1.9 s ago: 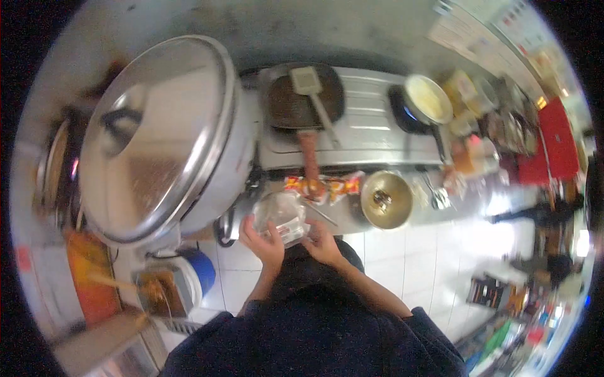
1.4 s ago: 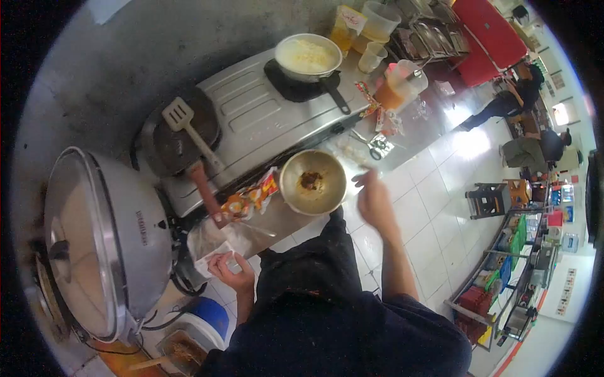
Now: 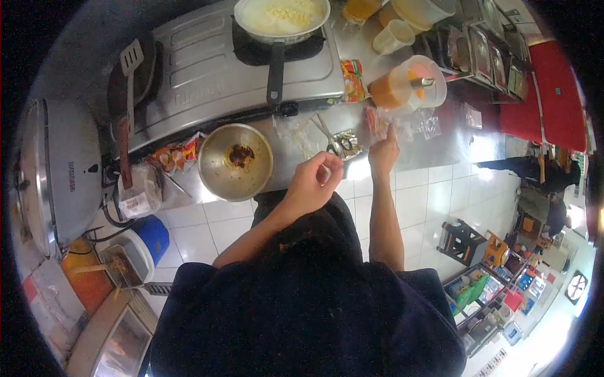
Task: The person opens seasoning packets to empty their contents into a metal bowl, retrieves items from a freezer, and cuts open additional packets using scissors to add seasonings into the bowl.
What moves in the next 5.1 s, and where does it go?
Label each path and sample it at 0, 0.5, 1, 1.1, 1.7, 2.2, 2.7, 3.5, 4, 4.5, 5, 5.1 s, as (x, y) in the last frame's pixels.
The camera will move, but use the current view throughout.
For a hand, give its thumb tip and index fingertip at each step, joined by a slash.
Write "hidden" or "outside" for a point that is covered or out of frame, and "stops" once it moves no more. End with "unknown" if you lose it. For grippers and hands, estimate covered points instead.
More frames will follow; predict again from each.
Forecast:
black-handled scissors: (331, 140) (331, 140) (331, 140) (331, 140) (331, 140) (325, 135) (351, 157) (361, 178) (353, 183) (351, 171) (349, 138) (349, 137)
silver foil seasoning sachet: (346, 144) (363, 136) (357, 202) (375, 220) (310, 234) (291, 186) (300, 165) (304, 160) (311, 159) (330, 157) (267, 168) (236, 168)
left hand: (339, 175)/(338, 166) (340, 137)/(339, 123) (360, 213)/(353, 197) (348, 241)/(348, 210) (263, 239)/(261, 228) (293, 184)/(296, 179) (312, 174)/(315, 169) (314, 167)/(316, 162) (324, 172)/(324, 164) (341, 170)/(345, 160) (272, 178)/(268, 169) (249, 181)/(244, 169)
right hand: (378, 140)/(387, 128) (368, 146)/(375, 139) (367, 203)/(373, 201) (374, 200)/(374, 201) (308, 223)/(314, 227) (329, 148)/(333, 146) (350, 169)/(354, 169) (348, 193)/(371, 191) (346, 203)/(377, 196) (344, 184)/(368, 179) (348, 150)/(352, 136) (345, 149)/(348, 140)

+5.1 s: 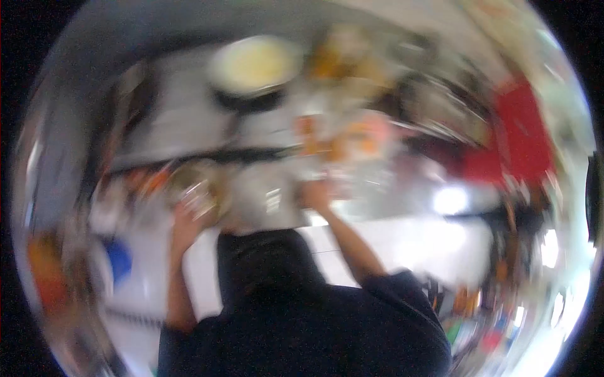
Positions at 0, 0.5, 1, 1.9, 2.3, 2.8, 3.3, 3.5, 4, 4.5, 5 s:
silver foil seasoning sachet: (197, 199) (189, 194) (189, 192) (191, 192) (190, 193) (190, 196) (190, 194) stops
left hand: (205, 211)/(203, 200) (185, 196)/(183, 193) (183, 197)/(185, 195) (186, 192)/(184, 183) (184, 195)/(182, 189) stops
right hand: (300, 198)/(304, 190) (196, 198)/(195, 192) (195, 195)/(196, 186) (199, 187)/(198, 184) (197, 191)/(196, 186) (198, 190)/(196, 186) (196, 187)/(193, 182) (196, 189)/(194, 183) (189, 194)/(190, 186) (198, 191)/(197, 188) (193, 191)/(192, 186)

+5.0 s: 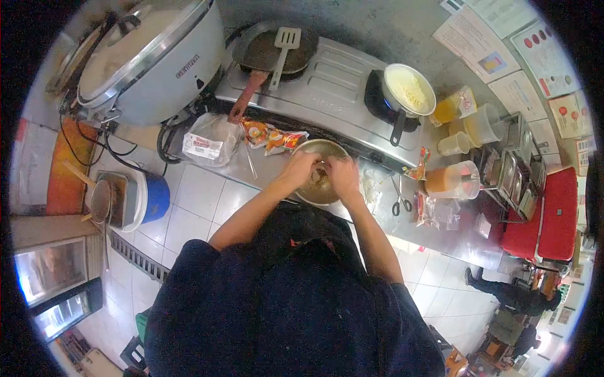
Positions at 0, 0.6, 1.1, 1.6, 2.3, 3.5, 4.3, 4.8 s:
silver foil seasoning sachet: (321, 165) (312, 165) (322, 168) (322, 167) (325, 163) (325, 161) (335, 159) (346, 163)
left hand: (317, 166)/(318, 160) (316, 169)/(317, 162) (323, 171)/(327, 164) (313, 166)/(317, 164) (321, 160)/(324, 155) (320, 162)/(321, 156) (326, 166)/(322, 164) (333, 162)/(338, 156)
right hand: (328, 167)/(329, 162) (321, 171)/(318, 161) (324, 174)/(325, 165) (330, 167)/(329, 162) (333, 163)/(335, 160) (333, 163)/(332, 158) (336, 162)/(338, 154) (346, 170)/(347, 162)

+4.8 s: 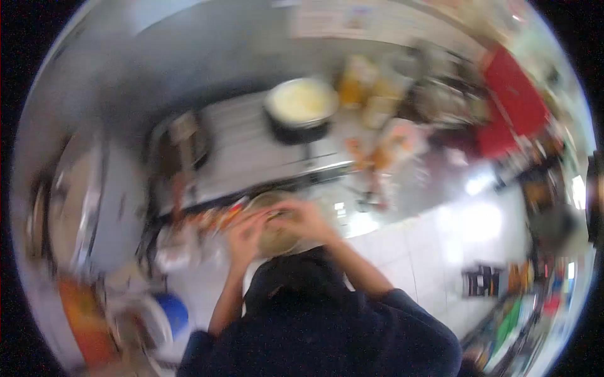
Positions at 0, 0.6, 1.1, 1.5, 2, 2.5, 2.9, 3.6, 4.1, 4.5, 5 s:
black-handled scissors: (364, 196) (364, 196) (368, 194) (370, 193) (372, 193) (366, 195) (375, 206) (397, 219) (383, 210) (363, 200) (367, 198)
silver foil seasoning sachet: (274, 215) (318, 210) (347, 205) (344, 213) (345, 217) (346, 222) (348, 217) (378, 215) (361, 216) (279, 226) (271, 218)
left hand: (263, 221)/(265, 213) (309, 217)/(309, 216) (339, 207)/(341, 197) (342, 217)/(340, 205) (343, 209)/(342, 199) (338, 220)/(336, 217) (346, 216)/(341, 211) (382, 212)/(376, 206) (362, 215)/(357, 208) (272, 225)/(269, 222) (262, 221)/(261, 218)
right hand: (276, 221)/(275, 213) (329, 218)/(331, 212) (364, 207)/(363, 198) (366, 206)/(365, 200) (366, 202)/(366, 199) (373, 200)/(375, 196) (382, 214)/(373, 210) (398, 234)/(405, 225) (376, 217)/(383, 210) (364, 208)/(368, 200) (276, 215)/(273, 208)

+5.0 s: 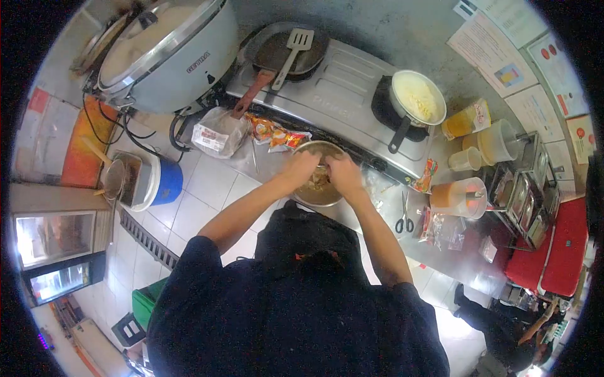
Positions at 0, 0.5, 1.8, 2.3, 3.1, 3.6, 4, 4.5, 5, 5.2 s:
orange instant noodle wrapper: (426, 175) (426, 175) (432, 200) (401, 193) (399, 227) (406, 201) (406, 201) (407, 199) (406, 193) (405, 191)
torn orange instant noodle wrapper: (289, 139) (289, 139) (289, 139) (289, 139) (289, 139) (289, 139) (289, 139) (281, 131) (278, 128) (274, 132)
clear plastic wrapper with red print: (431, 227) (431, 227) (431, 227) (439, 228) (441, 234) (430, 224) stops
left hand: (313, 164)/(313, 160) (314, 163)/(315, 163) (406, 213)/(406, 198) (392, 205)/(391, 202) (388, 225)/(386, 225) (366, 203)/(363, 194) (278, 150)/(278, 136) (266, 136)/(267, 130) (264, 136)/(263, 130) (261, 137)/(260, 128)
right hand: (328, 168)/(330, 161) (324, 174)/(324, 172) (439, 206)/(441, 207) (446, 238)/(452, 236) (449, 242)/(446, 247) (448, 238)/(447, 235) (419, 223)/(425, 218) (402, 213)/(413, 215) (401, 206)/(408, 206) (376, 198)/(380, 199)

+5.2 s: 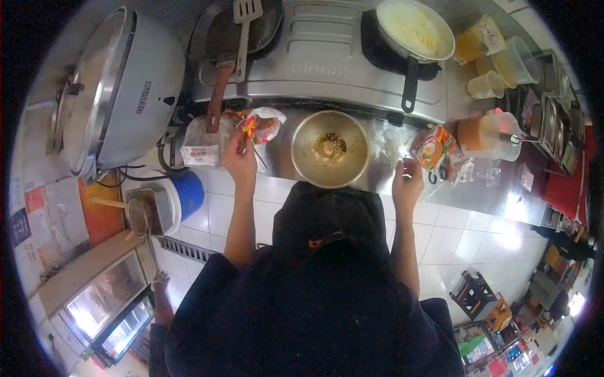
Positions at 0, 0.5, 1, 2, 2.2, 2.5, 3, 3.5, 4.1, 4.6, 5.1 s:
metal bowl: (330, 149) (330, 149) (330, 149) (330, 149) (334, 149) (356, 173) (377, 162) stops
orange instant noodle wrapper: (432, 146) (435, 148) (432, 152) (444, 160) stops
torn orange instant noodle wrapper: (261, 125) (250, 122) (279, 131) (279, 131) (279, 131) (279, 131) (279, 131) (300, 123) (268, 134) (264, 147) (282, 142)
crumpled orange instant noodle wrapper: (246, 118) (246, 118) (246, 118) (246, 118) (246, 118) (246, 118) (246, 118) (246, 118) (266, 143) (264, 168) (278, 176)
small gold foil seasoning sachet: hidden hidden (255, 131) (259, 137) (259, 139) (260, 140) (242, 141) (246, 149) (240, 148) (235, 152) (235, 152)
left hand: (249, 138)/(244, 129) (245, 140)/(241, 138) (265, 141)/(252, 135) (422, 179)/(409, 165) (328, 182)/(323, 184) (338, 204)/(337, 207) (255, 152)/(244, 139) (256, 161)/(252, 151) (253, 157)/(239, 145) (264, 150)/(285, 139) (266, 162)/(275, 156)
right hand: (402, 163)/(405, 161) (421, 165)/(433, 167) (421, 168)/(430, 163) (455, 190)/(462, 183) (422, 191)/(422, 184) (415, 188)/(412, 183) (374, 179)/(386, 164) (267, 134)/(268, 124) (282, 137)/(285, 130) (259, 176)/(270, 169) (281, 166)/(293, 169)

